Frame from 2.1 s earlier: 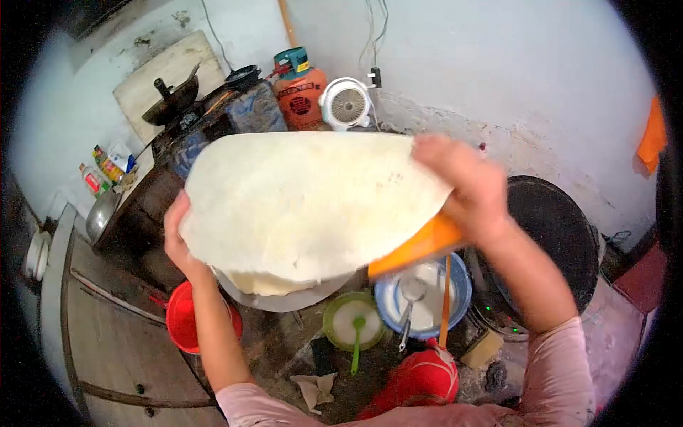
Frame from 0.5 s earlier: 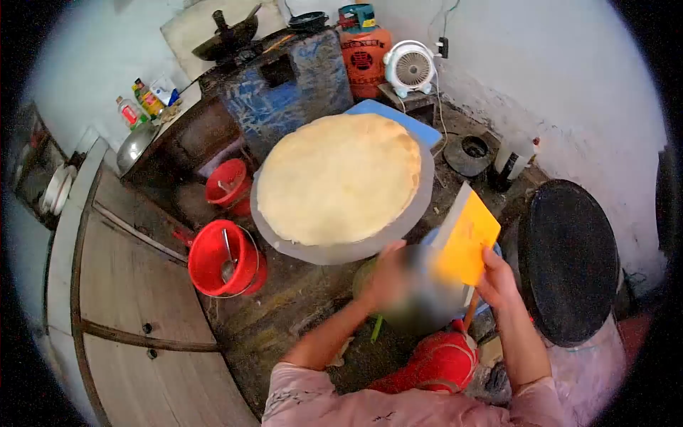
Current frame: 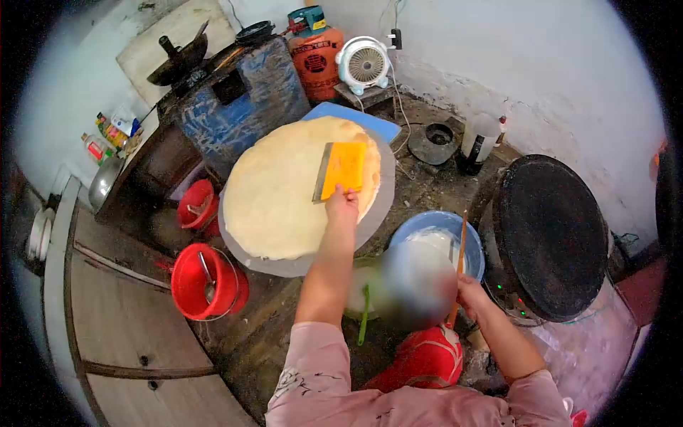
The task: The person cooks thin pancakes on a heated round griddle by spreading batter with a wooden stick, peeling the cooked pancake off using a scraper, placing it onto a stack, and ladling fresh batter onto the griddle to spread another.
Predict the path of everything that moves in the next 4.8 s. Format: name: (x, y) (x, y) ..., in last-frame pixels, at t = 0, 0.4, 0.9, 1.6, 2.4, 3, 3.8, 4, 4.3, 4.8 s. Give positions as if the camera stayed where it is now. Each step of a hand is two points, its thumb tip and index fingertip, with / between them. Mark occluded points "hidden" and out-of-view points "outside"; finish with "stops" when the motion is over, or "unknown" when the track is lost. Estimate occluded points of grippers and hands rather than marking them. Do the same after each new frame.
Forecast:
round grey tray with pancake stack: (305, 197) (305, 197) (309, 205) (316, 207) (317, 216) stops
orange scraper with metal blade: (340, 171) (319, 227) stops
off-white cloth: (317, 362) (317, 362) (317, 362) (317, 362) (332, 362) (334, 357) outside outside outside hidden
left hand: (335, 184)/(338, 183) (391, 227)/(389, 225) (368, 242)/(362, 237) (293, 276)/(297, 270) (330, 354)/(330, 352) (328, 363)/(326, 364) outside outside outside unknown
right hand: (450, 274)/(443, 278) (482, 317)/(476, 317) (482, 335)/(476, 337) (476, 338)/(470, 339) (487, 358)/(482, 359) (500, 377)/(494, 376) outside outside outside unknown

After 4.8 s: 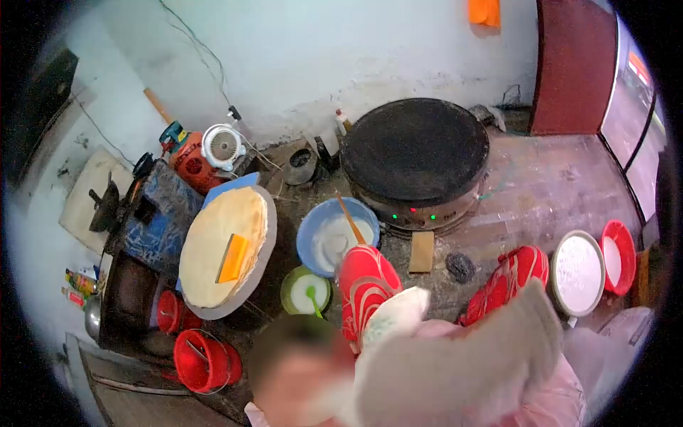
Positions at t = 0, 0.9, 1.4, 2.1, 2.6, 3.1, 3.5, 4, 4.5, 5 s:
off-white cloth: (448, 368) (554, 364) (529, 383) (444, 372) (484, 394) (535, 366) (511, 373) (313, 354) (337, 373) (330, 375)
left hand: (337, 415)/(342, 393) (435, 406)/(490, 375) (445, 408)/(466, 382) (417, 406)/(436, 387) (427, 390)/(443, 375) (432, 377)/(446, 366) (425, 391)/(453, 370) (281, 336)/(284, 346) (331, 354)/(326, 353) (322, 309)/(314, 304)
right hand: (424, 406)/(395, 404) (437, 396)/(405, 403) (439, 410)/(403, 420) (518, 423)/outside (511, 414)/(482, 419) (452, 395)/(429, 393) (413, 391)/(396, 385) (402, 276)/(390, 269) (384, 252)/(389, 251) (377, 244)/(381, 240)

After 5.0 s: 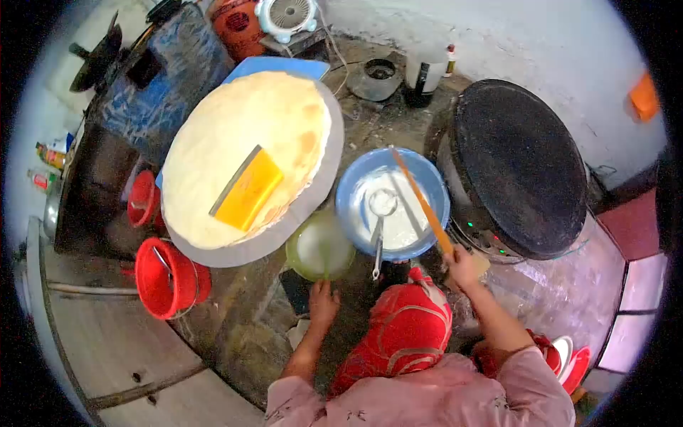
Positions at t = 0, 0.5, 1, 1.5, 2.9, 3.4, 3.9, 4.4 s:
long wooden spreading stick: (423, 203) (359, 247) (354, 246) (385, 242) (514, 237) (501, 244) (498, 240) (502, 246)
metal ladle: (381, 217) (381, 217) (381, 217) (381, 217) (405, 230) (397, 224) (401, 219) hidden
green plastic spoon: (324, 267) hidden hidden hidden (362, 257) stops
left hand: (339, 292)/(331, 280) (333, 290)/(329, 295) (327, 286)/(327, 291) (332, 281)/(330, 282) (385, 255)/(381, 253) (391, 250)/(384, 252) (403, 240)/(397, 242) (382, 258)/(378, 253)
right hand: (444, 255)/(448, 251) (403, 256)/(405, 252) (396, 256)/(385, 245) (449, 263)/(431, 247) (541, 310)/(542, 292) (530, 315)/(531, 297) (529, 313)/(529, 295) (530, 308)/(530, 292)

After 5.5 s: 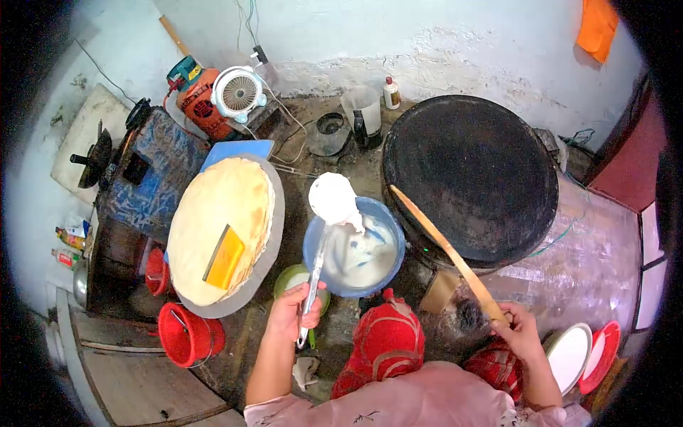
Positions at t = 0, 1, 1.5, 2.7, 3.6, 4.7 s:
long wooden spreading stick: (449, 252) (459, 252) (465, 231) (462, 180) (432, 153) (442, 147)
metal ladle: (326, 224) (352, 259) (343, 174) (415, 132) (370, 167) (358, 225)
left hand: (304, 283)/(322, 286) (338, 296)/(349, 299) (318, 237)/(340, 237) (407, 178)/(411, 181) (363, 244)/(364, 238) (342, 266)/(355, 262)
right hand: (493, 325)/(497, 311) (503, 317)/(505, 304) (508, 291)/(511, 279) (499, 223)/(495, 207) (473, 194)/(465, 178) (471, 182)/(468, 169)

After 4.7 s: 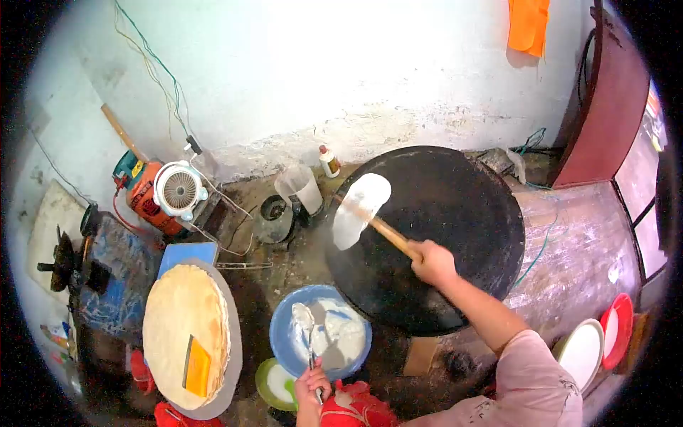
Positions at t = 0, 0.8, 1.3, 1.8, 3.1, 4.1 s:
long wooden spreading stick: (380, 226) (416, 201) (415, 212) (433, 179) (492, 186) (487, 204)
metal ladle: (306, 333) (309, 332) (305, 332) (308, 332) (289, 333) (308, 333)
left hand: (306, 366)/(317, 360) (308, 366)/(318, 360) (306, 364)/(317, 358) (309, 369)/(306, 375) (295, 380)/(289, 388) (312, 383)/(318, 388)
right hand: (420, 255)/(413, 242) (447, 241)/(442, 221) (437, 251)/(438, 232) (448, 222)/(450, 205) (505, 213)/(504, 204) (502, 233)/(499, 227)

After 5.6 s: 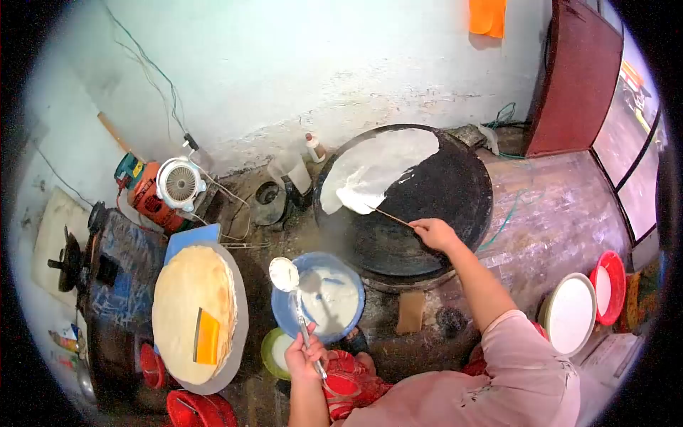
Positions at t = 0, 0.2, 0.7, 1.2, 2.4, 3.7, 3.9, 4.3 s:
long wooden spreading stick: (388, 216) (384, 220) (398, 228) (400, 251) (364, 253) (430, 257) (446, 249) (454, 255)
metal ladle: (290, 290) (286, 293) (281, 300) (277, 303) (276, 307) (291, 302) (296, 301) (306, 293)
left hand: (298, 332)/(312, 325) (294, 334)/(309, 325) (290, 340)/(304, 332) (286, 345)/(299, 338) (280, 351)/(295, 345) (294, 344)/(309, 338) (297, 342)/(313, 337) (304, 335)/(321, 329)
right hand: (417, 228)/(413, 223) (407, 233)/(405, 227) (433, 245)/(431, 238) (420, 301)/(423, 289) (370, 305)/(375, 278) (455, 297)/(453, 280) (470, 293)/(467, 276) (485, 295)/(479, 277)

